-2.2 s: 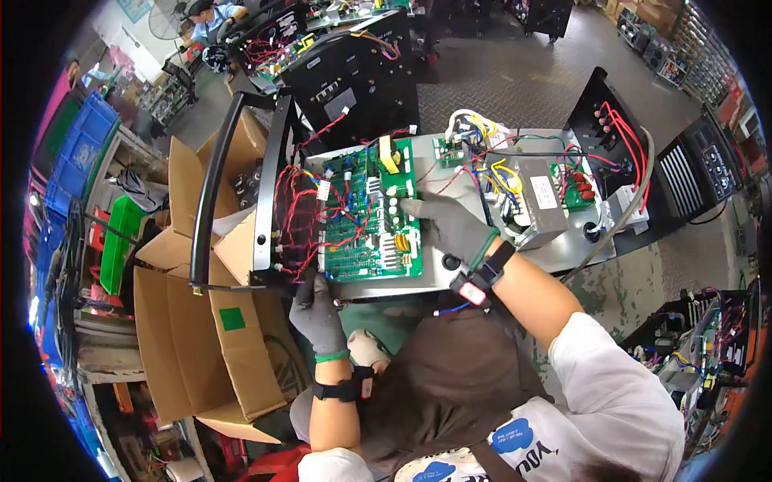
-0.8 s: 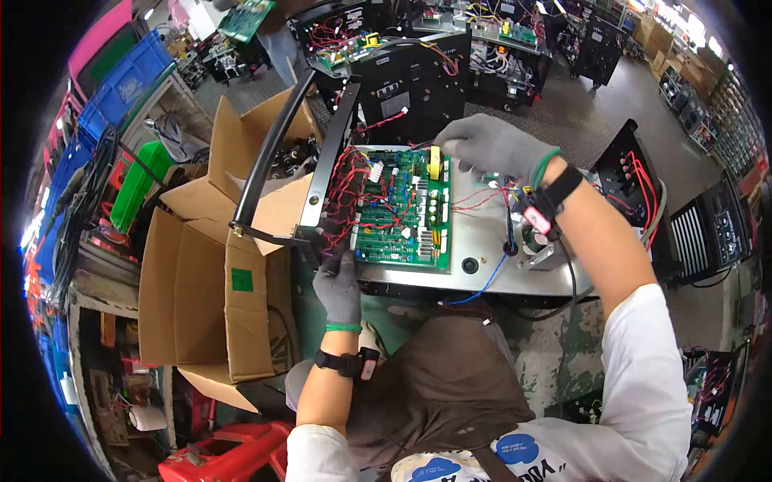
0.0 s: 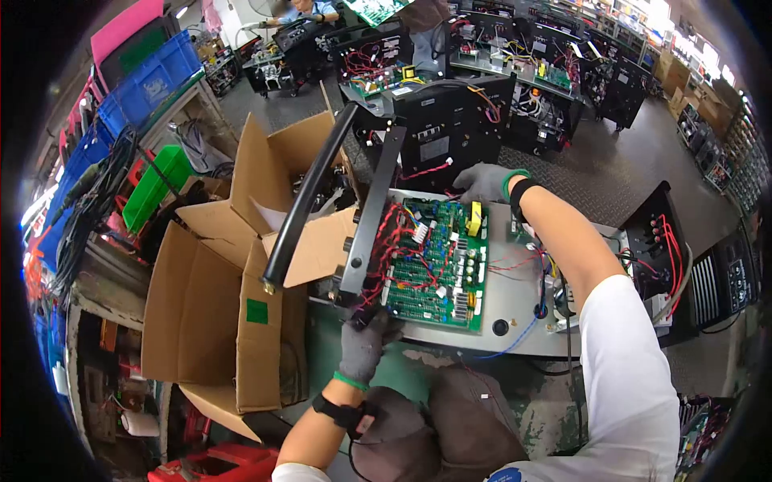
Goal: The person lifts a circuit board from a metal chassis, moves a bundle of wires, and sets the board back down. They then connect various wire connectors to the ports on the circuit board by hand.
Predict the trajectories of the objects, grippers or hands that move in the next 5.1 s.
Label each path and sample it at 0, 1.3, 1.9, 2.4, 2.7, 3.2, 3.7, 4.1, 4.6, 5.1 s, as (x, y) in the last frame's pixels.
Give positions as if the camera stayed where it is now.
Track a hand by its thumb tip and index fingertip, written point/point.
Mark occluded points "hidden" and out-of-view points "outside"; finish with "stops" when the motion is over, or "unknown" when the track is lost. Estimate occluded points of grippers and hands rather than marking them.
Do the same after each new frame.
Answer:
right hand: (465, 202)/(457, 186) (412, 191)/(413, 192) (395, 214)/(395, 205) (402, 183)/(405, 179) (402, 216)/(398, 209) (395, 205)/(400, 199) (403, 216)/(395, 212) (418, 178)/(411, 177) (415, 214)/(410, 209) (451, 200)/(446, 194)

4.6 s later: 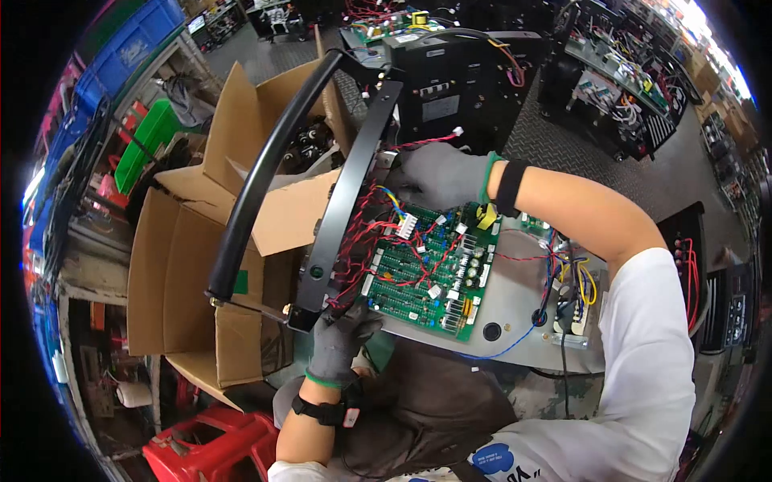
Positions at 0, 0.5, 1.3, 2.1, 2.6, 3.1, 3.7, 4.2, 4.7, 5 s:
left hand: (357, 304)/(365, 299) (359, 306)/(363, 298) (358, 302)/(365, 297) (359, 303)/(363, 296) (357, 303)/(364, 297) (360, 303)/(364, 295) (357, 304)/(363, 298) (358, 303)/(362, 295) (358, 306)/(364, 300) (373, 316)/(370, 298)
right hand: (410, 193)/(405, 185) (457, 176)/(452, 167) (388, 191)/(385, 187) (374, 216)/(391, 202) (393, 167)/(386, 164) (396, 154)/(394, 144) (385, 166)/(392, 157) (457, 132)/(460, 136) (448, 169)/(433, 168) (425, 169)/(436, 169)

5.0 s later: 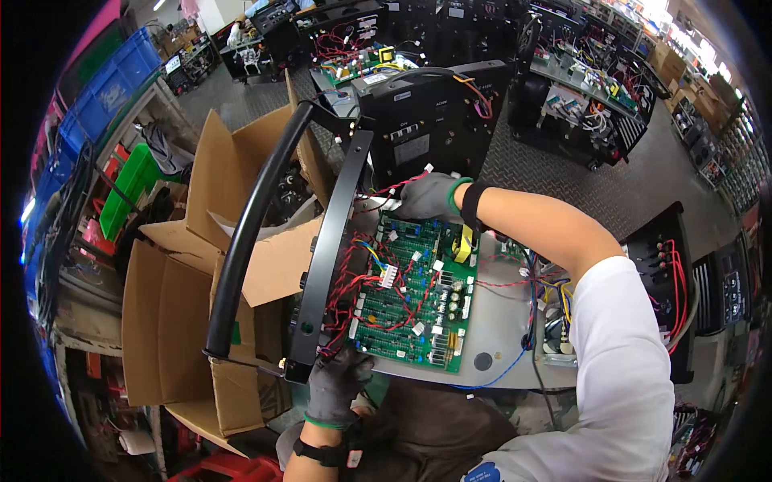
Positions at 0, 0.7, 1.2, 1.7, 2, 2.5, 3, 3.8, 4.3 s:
left hand: (363, 358)/(359, 341) (366, 365)/(360, 341) (360, 361)/(356, 339) (357, 357)/(355, 344) (349, 346)/(356, 339) (350, 354)/(349, 347) (349, 370)/(326, 360) (368, 355)/(363, 336) (365, 334)/(363, 327)
right hand: (399, 212)/(411, 210) (389, 204)/(394, 202) (378, 194)/(380, 186) (382, 226)/(370, 218) (375, 247)/(368, 232) (409, 252)/(397, 238) (468, 258)/(455, 246) (503, 258)/(486, 242) (404, 334)/(378, 268)

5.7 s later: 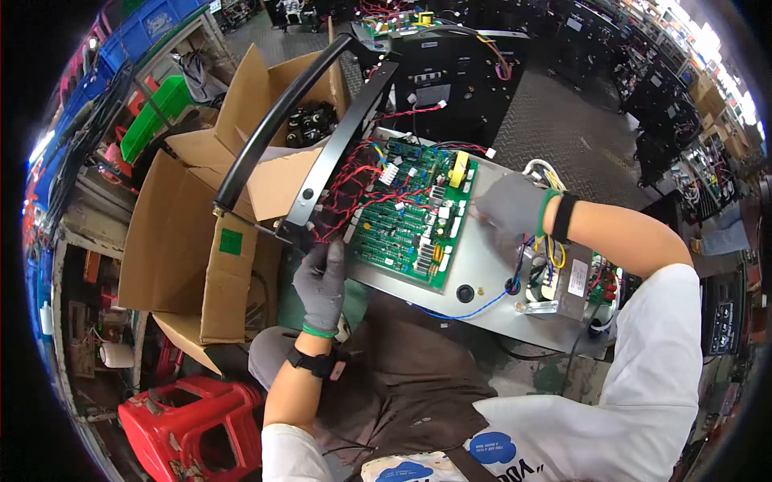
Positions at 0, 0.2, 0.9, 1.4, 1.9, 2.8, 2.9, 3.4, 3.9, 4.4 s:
bundle of red and black wires with white connectors: (351, 192) (351, 192) (351, 192) (351, 192) (351, 192) (351, 192) (350, 189) (355, 177) (362, 173) (367, 172)
thin twisted red wire: (476, 217) (482, 258) (481, 228) (475, 208) (476, 220) (487, 213) (486, 214) (480, 213) stops
left hand: (336, 245)/(337, 244) (336, 245)/(334, 242) (342, 251)/(334, 242) (343, 241)/(348, 245) (345, 239)/(352, 250) (377, 188)/(386, 188) (373, 186)/(384, 190) (360, 178)/(364, 179) (370, 164)/(392, 149) (378, 182)/(391, 177)
right hand: (499, 225)/(498, 218) (519, 252)/(515, 250) (518, 230)/(518, 224) (495, 206)/(500, 202) (500, 217)/(505, 211) (509, 218)/(513, 211) stops

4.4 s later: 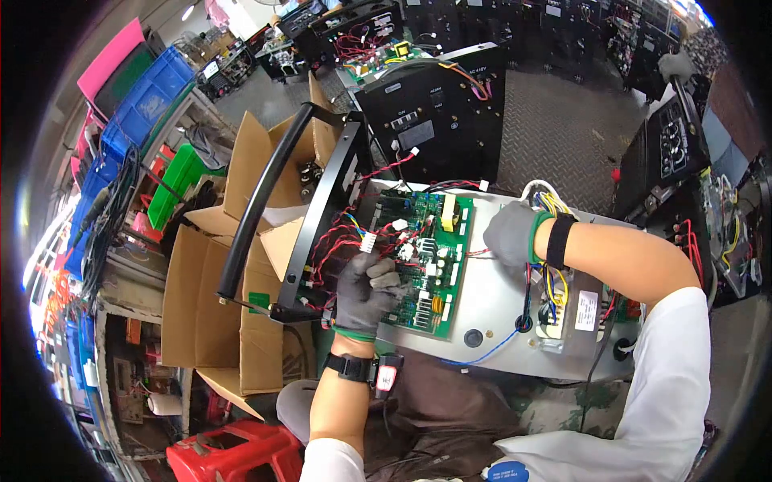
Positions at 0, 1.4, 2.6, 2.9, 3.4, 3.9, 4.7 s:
bundle of red and black wires with white connectors: (346, 243) (347, 242) (332, 279) stops
thin twisted red wire: (479, 253) (478, 255) (476, 233) (478, 245) (487, 255) (478, 257) (466, 294)
left hand: (361, 249)/(373, 241) (368, 224)/(381, 223) (315, 306)/(330, 307) (314, 310)/(330, 312) (311, 307)/(322, 311) (305, 308)/(325, 301) (305, 311)/(331, 302)
right hand: (509, 253)/(511, 246) (510, 254)/(511, 248) (496, 223)/(493, 216) (510, 227)/(510, 221) (535, 227)/(529, 222) (505, 262)/(507, 253) (504, 284)/(510, 275)

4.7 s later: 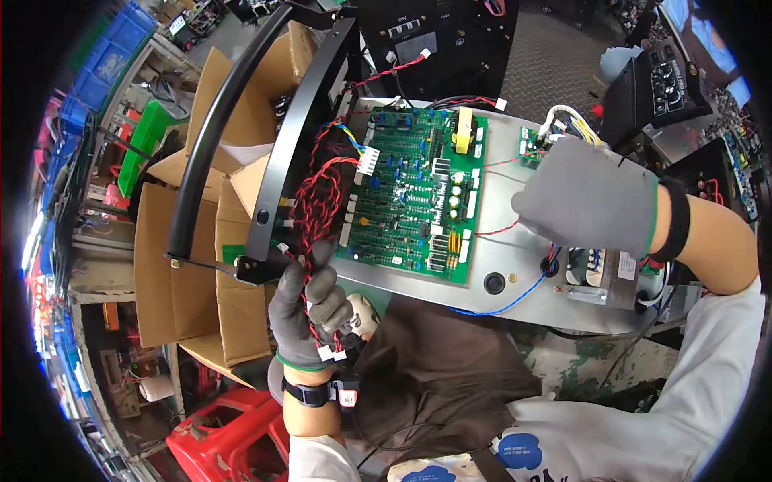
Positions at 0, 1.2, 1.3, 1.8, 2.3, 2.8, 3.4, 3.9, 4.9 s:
bundle of red and black wires with white connectors: (315, 221) (346, 221) (347, 221) (345, 215) (335, 215) (319, 218) stops
thin twisted red wire: (497, 230) (492, 210) (492, 209) (494, 212) (495, 220) (493, 216) (503, 167) (482, 188) (501, 207)
left hand: (285, 263)/(320, 247) (355, 271)/(361, 264) (355, 272)/(362, 266) (357, 271)/(362, 262) (338, 263)/(349, 261) (300, 271)/(323, 259) (306, 270)/(328, 245) (297, 269)/(324, 255) (301, 266)/(326, 249)
right hand: (545, 219)/(553, 208) (524, 206)/(538, 197) (523, 205)/(537, 197) (525, 205)/(530, 199) (521, 216)/(526, 206) (521, 208)/(531, 200) (547, 150)/(551, 142) (497, 181)/(509, 177) (550, 205)/(550, 198)

